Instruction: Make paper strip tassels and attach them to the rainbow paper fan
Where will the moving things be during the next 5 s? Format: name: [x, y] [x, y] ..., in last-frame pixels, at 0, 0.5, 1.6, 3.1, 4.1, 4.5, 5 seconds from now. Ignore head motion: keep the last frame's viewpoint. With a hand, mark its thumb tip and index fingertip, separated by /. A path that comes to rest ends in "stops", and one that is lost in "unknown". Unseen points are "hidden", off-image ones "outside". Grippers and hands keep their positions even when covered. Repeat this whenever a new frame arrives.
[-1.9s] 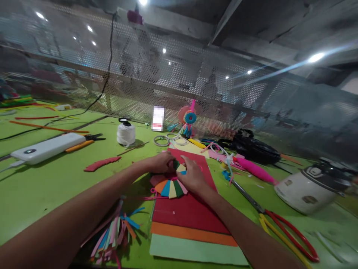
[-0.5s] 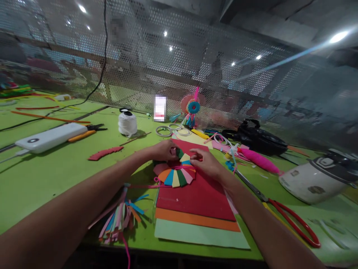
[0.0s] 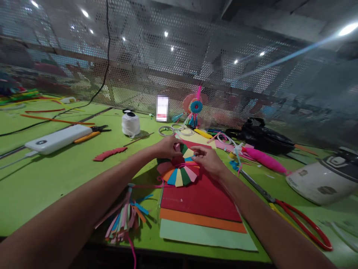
rainbow paper fan: [178, 167] [179, 167] [179, 165] [187, 155] [185, 156] [185, 158] [184, 162]
pink cord: [187, 164] [189, 166] [185, 165] [192, 142] [189, 142] [190, 142] [189, 145]
left hand: [182, 154]/[183, 147] [175, 150]/[183, 144] [176, 150]/[184, 144] [183, 137]/[186, 132] [180, 139]/[182, 132] [181, 140]/[183, 134] [181, 145]/[183, 139]
right hand: [192, 158]/[190, 149] [192, 160]/[190, 151] [195, 164]/[195, 149] [200, 124]/[204, 127] [193, 124]/[199, 126] [192, 126]/[200, 128] [190, 131]/[195, 133]

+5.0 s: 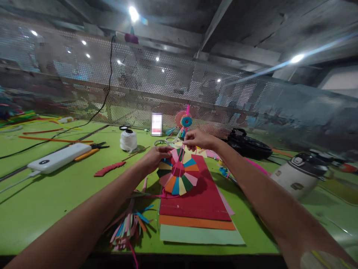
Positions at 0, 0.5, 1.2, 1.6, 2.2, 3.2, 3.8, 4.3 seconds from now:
pink cord: [181, 155] [181, 156] [181, 159] [180, 161] [180, 162] [180, 163] [180, 166] [181, 168]
left hand: [175, 156]/[176, 150] [174, 155]/[176, 150] [175, 156]/[176, 151] [178, 167]/[178, 151] [177, 167]/[177, 153] [175, 163]/[179, 153] [178, 161]/[178, 154] [179, 163]/[180, 155]
right hand: [182, 144]/[186, 145] [182, 144]/[187, 146] [180, 146]/[184, 148] [181, 147]/[184, 149] [181, 148]/[185, 150] [182, 149]/[185, 151] [187, 153]/[187, 154] [182, 157]/[187, 162]

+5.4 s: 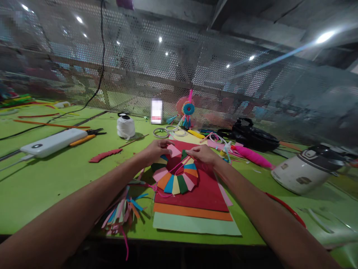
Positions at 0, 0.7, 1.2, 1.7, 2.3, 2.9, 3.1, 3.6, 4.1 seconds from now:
pink cord: [179, 165] [177, 164] [178, 165] [176, 163] [173, 164] [172, 167] stops
left hand: [173, 153]/[175, 145] [173, 153]/[175, 147] [173, 153]/[173, 146] [173, 154]/[174, 146] [174, 155]/[176, 148] [177, 153]/[174, 153] [176, 152]/[173, 153] [175, 152]/[171, 152] [174, 150]/[172, 149]
right hand: [185, 151]/[194, 158] [177, 143]/[177, 145] [188, 153]/[192, 154] [180, 146]/[186, 149] [174, 142]/[180, 145] [169, 142]/[172, 143] [184, 139]/[187, 146] [179, 165]/[181, 161] [185, 157]/[186, 159]

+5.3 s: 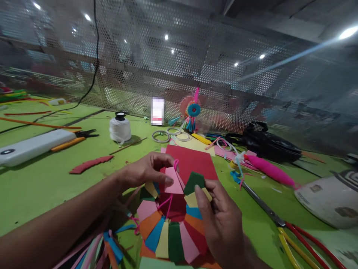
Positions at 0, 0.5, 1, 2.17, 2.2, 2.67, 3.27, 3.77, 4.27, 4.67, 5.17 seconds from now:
rainbow paper fan: [173, 213] [169, 214] [167, 213] [176, 232] [175, 235] [173, 239] [176, 246] [177, 247] [180, 244] [177, 248] [178, 251]
pink cord: [169, 202] [166, 205] [163, 206] [175, 192] [175, 195] [175, 206] [176, 216] [177, 216] [179, 215] [179, 217] [181, 223]
left hand: [174, 182]/[177, 172] [171, 194]/[179, 176] [170, 189]/[176, 172] [169, 220]/[175, 211] [168, 220]/[174, 212] [161, 226]/[166, 227] [156, 235]/[162, 246] [161, 235]/[164, 245] [161, 236]/[165, 243] [159, 236]/[168, 247] [160, 241]/[166, 253]
right hand: [196, 193]/[195, 192] [197, 193]/[195, 192] [193, 193]/[193, 180] [208, 233]/[206, 218] [210, 235]/[205, 221] [214, 242]/[204, 235] [213, 250]/[204, 250] [217, 252]/[207, 249] [216, 249]/[205, 244] [215, 252]/[202, 247] [211, 250]/[200, 248]

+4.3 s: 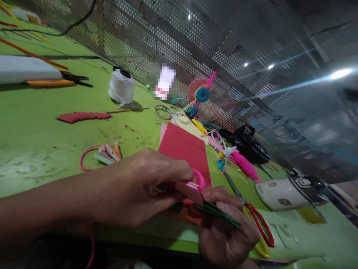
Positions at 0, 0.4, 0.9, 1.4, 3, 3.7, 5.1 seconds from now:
rainbow paper fan: [194, 202] [194, 203] [194, 206] [198, 211] [188, 194] [178, 188] [181, 150]
pink cord: [200, 179] [202, 181] [203, 185] [200, 192] [199, 172] [179, 186] [181, 149]
left hand: [180, 193]/[186, 199] [179, 192]/[189, 201] [180, 197]/[189, 205] [178, 200]/[175, 213] [174, 195]/[180, 193] [202, 160]/[180, 166] [191, 129]/[188, 128]
right hand: [218, 209]/[217, 204] [219, 211]/[218, 205] [216, 209]/[215, 206] [217, 210]/[218, 207] [199, 197]/[201, 180] [210, 157]/[191, 165] [204, 121]/[197, 133]

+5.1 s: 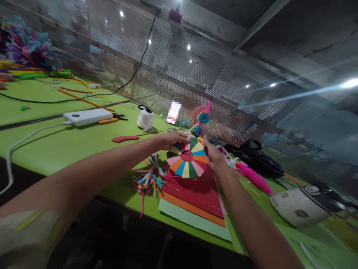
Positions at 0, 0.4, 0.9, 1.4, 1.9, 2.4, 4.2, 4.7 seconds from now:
rainbow paper fan: [187, 158] [183, 142] [172, 139] [167, 144] [169, 150] [170, 155] [183, 155] [187, 159]
multicolored paper strip tassel: [150, 180] [150, 180] [149, 178] [145, 180] [172, 138] [172, 142] [185, 149] [190, 153]
pink cord: [187, 156] [181, 140] hidden hidden hidden hidden hidden hidden
left hand: [193, 142]/[191, 141] [179, 129]/[178, 129] [170, 127]/[168, 127] [166, 130]/[164, 130] [168, 134]/[168, 134] [170, 138]/[171, 134] [184, 138]/[183, 139] [187, 143]/[184, 141]
right hand: [202, 136]/[198, 145] [199, 155]/[199, 166] [165, 163]/[159, 163] [157, 179]/[146, 173] [172, 144]/[173, 141] [178, 145]/[185, 135] [193, 138]/[191, 142] [198, 139]/[195, 148]

